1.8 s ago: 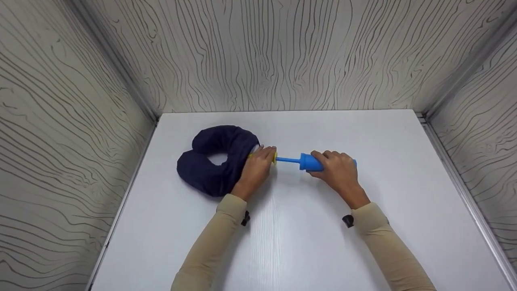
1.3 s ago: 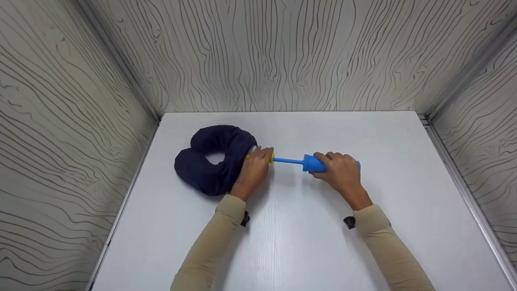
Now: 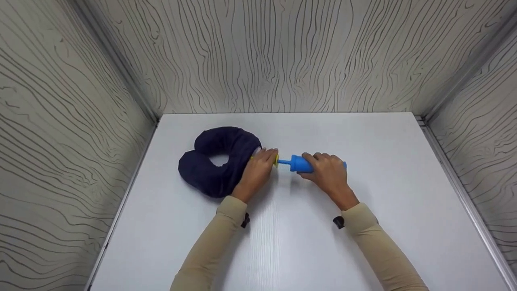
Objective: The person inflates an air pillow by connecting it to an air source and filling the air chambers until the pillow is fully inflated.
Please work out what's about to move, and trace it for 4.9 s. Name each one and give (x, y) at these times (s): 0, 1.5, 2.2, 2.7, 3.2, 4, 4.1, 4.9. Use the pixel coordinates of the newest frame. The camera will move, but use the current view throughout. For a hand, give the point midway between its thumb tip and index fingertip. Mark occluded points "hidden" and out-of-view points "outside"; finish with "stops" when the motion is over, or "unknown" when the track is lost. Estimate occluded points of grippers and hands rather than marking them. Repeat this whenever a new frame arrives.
blue hand pump with yellow nozzle: (305, 164) (301, 164) (314, 164) (318, 164) (305, 163) (304, 163) (307, 162) (317, 164)
right hand: (307, 171) (303, 170) (316, 171) (320, 171) (307, 169) (307, 170) (310, 170) (320, 171)

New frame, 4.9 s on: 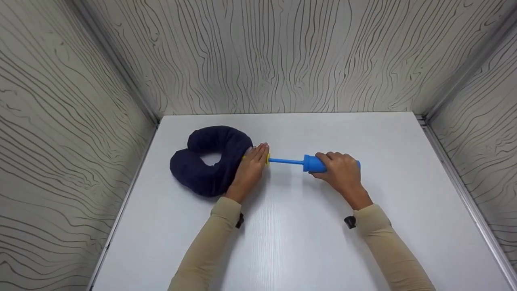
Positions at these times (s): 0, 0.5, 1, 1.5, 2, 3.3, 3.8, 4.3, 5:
blue hand pump with yellow nozzle: (317, 164) (302, 163) (292, 165) (302, 162) (315, 164) (294, 165) (305, 162) (319, 164) (311, 163)
left hand: (270, 160) (273, 161) (278, 164) (272, 159) (268, 160) (281, 164) (277, 160) stops
right hand: (320, 171) (305, 170) (294, 171) (304, 168) (318, 171) (297, 171) (308, 169) (321, 171) (312, 170)

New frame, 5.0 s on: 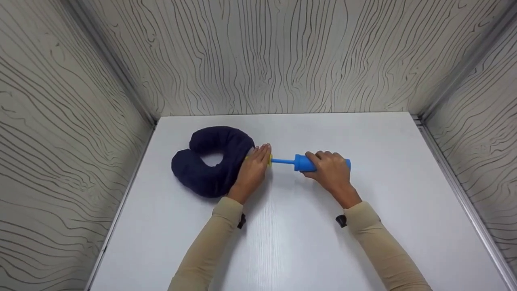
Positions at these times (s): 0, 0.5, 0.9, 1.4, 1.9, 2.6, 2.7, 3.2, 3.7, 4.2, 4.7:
blue hand pump with yellow nozzle: (309, 163) (295, 164) (291, 163) (307, 162) (321, 164) (313, 162) (311, 163) (299, 163) (294, 163) (306, 164) (318, 165)
right hand: (310, 170) (297, 170) (294, 170) (309, 168) (324, 171) (315, 168) (313, 169) (300, 169) (297, 170) (309, 170) (322, 172)

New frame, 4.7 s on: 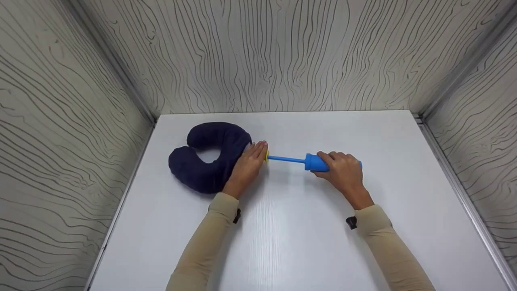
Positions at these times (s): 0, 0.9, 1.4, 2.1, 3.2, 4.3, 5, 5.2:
navy U-shaped inflatable neck pillow: (224, 158) (229, 161) (235, 162) (237, 163) stops
blue hand pump with yellow nozzle: (318, 163) (311, 163) (300, 161) (298, 163) (299, 168) (303, 165) stops
left hand: (268, 158) (274, 159) (281, 160) (284, 162) (286, 165) (268, 159) stops
right hand: (322, 171) (313, 169) (302, 168) (300, 169) (289, 172) (293, 168) (296, 167) (297, 167)

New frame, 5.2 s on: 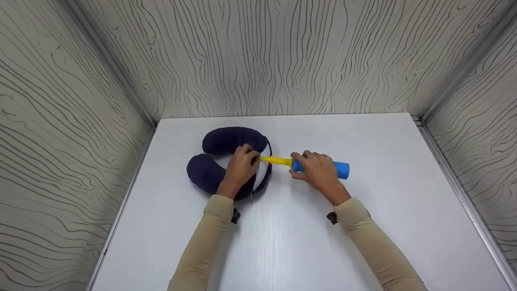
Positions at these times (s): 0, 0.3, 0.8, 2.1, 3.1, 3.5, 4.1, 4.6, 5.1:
blue hand pump with yellow nozzle: (306, 167) (306, 166) (306, 167) (308, 169) (338, 160) (342, 159) (354, 157) (366, 156) (374, 159)
right hand: (297, 170) (297, 170) (297, 170) (300, 171) (330, 161) (335, 159) (354, 160) (366, 156) (378, 161)

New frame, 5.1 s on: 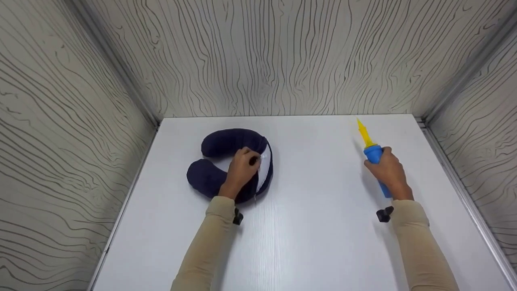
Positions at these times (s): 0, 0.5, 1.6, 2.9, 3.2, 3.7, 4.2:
blue hand pump with yellow nozzle: (377, 161) (379, 165) (383, 171) (376, 171) (374, 170) (370, 170) (368, 170)
right hand: (381, 162) (385, 168) (389, 174) (385, 174) (382, 173) (378, 172) (377, 171)

